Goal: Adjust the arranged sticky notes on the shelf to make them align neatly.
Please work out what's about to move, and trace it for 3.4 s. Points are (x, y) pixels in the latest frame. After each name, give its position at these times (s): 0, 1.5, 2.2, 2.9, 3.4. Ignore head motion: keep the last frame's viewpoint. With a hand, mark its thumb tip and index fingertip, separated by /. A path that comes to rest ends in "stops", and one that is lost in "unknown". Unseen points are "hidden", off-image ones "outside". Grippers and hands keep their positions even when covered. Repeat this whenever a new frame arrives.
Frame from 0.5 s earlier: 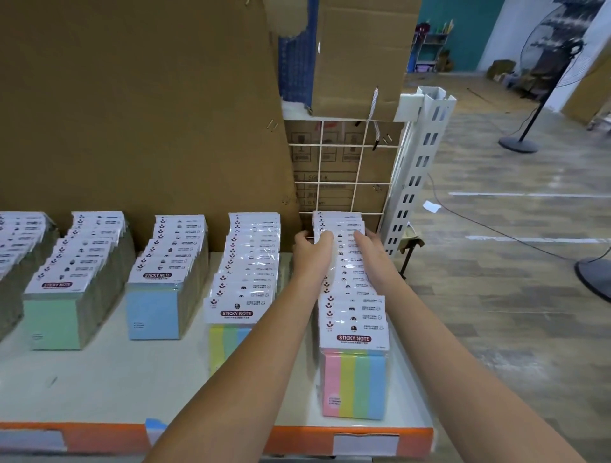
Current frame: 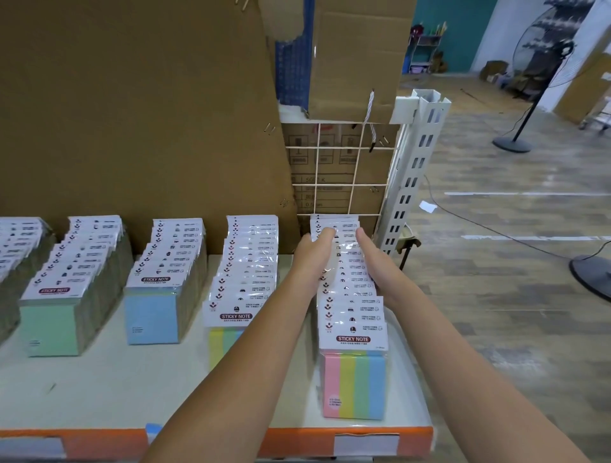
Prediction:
left hand: (334, 229)/(333, 235) (346, 402)/(329, 329) (344, 408)/(330, 323) (281, 366)/(212, 304) (281, 359)/(218, 302)
right hand: (353, 228)/(336, 240) (361, 394)/(363, 343) (361, 394)/(371, 345) (315, 388)/(351, 328) (315, 384)/(350, 328)

